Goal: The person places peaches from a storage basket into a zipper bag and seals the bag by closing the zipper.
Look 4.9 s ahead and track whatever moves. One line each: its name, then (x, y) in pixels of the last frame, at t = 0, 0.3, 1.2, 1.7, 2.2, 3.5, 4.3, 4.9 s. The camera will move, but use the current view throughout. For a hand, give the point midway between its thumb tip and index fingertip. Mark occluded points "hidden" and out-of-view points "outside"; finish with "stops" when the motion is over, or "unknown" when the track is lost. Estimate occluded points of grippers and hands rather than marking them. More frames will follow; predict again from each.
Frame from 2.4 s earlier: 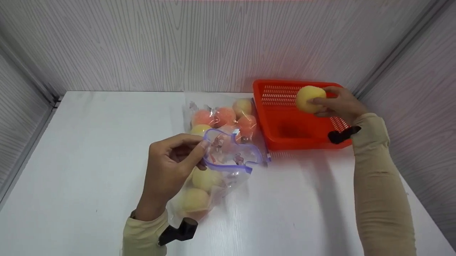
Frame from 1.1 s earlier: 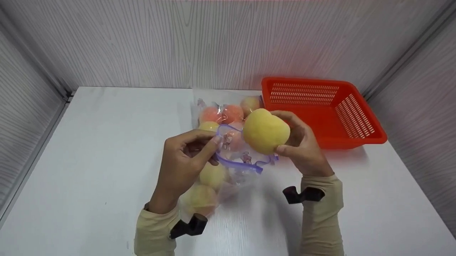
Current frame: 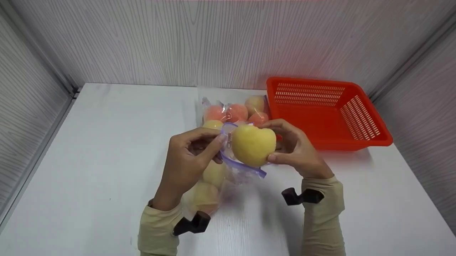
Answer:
yellow peach: (254, 145) (247, 144) (223, 147) (222, 145) (216, 133) (212, 153) (212, 161) (213, 163)
clear zipper bag of peaches with purple seal: (219, 172) (219, 173) (219, 172) (219, 170) (225, 163) (242, 153) stops
left hand: (223, 136) (222, 136) (217, 132) (215, 132) (208, 132) (182, 113) (179, 122) (179, 121)
right hand: (259, 139) (257, 139) (252, 151) (241, 164) (254, 138) (301, 113) (310, 112) (314, 115)

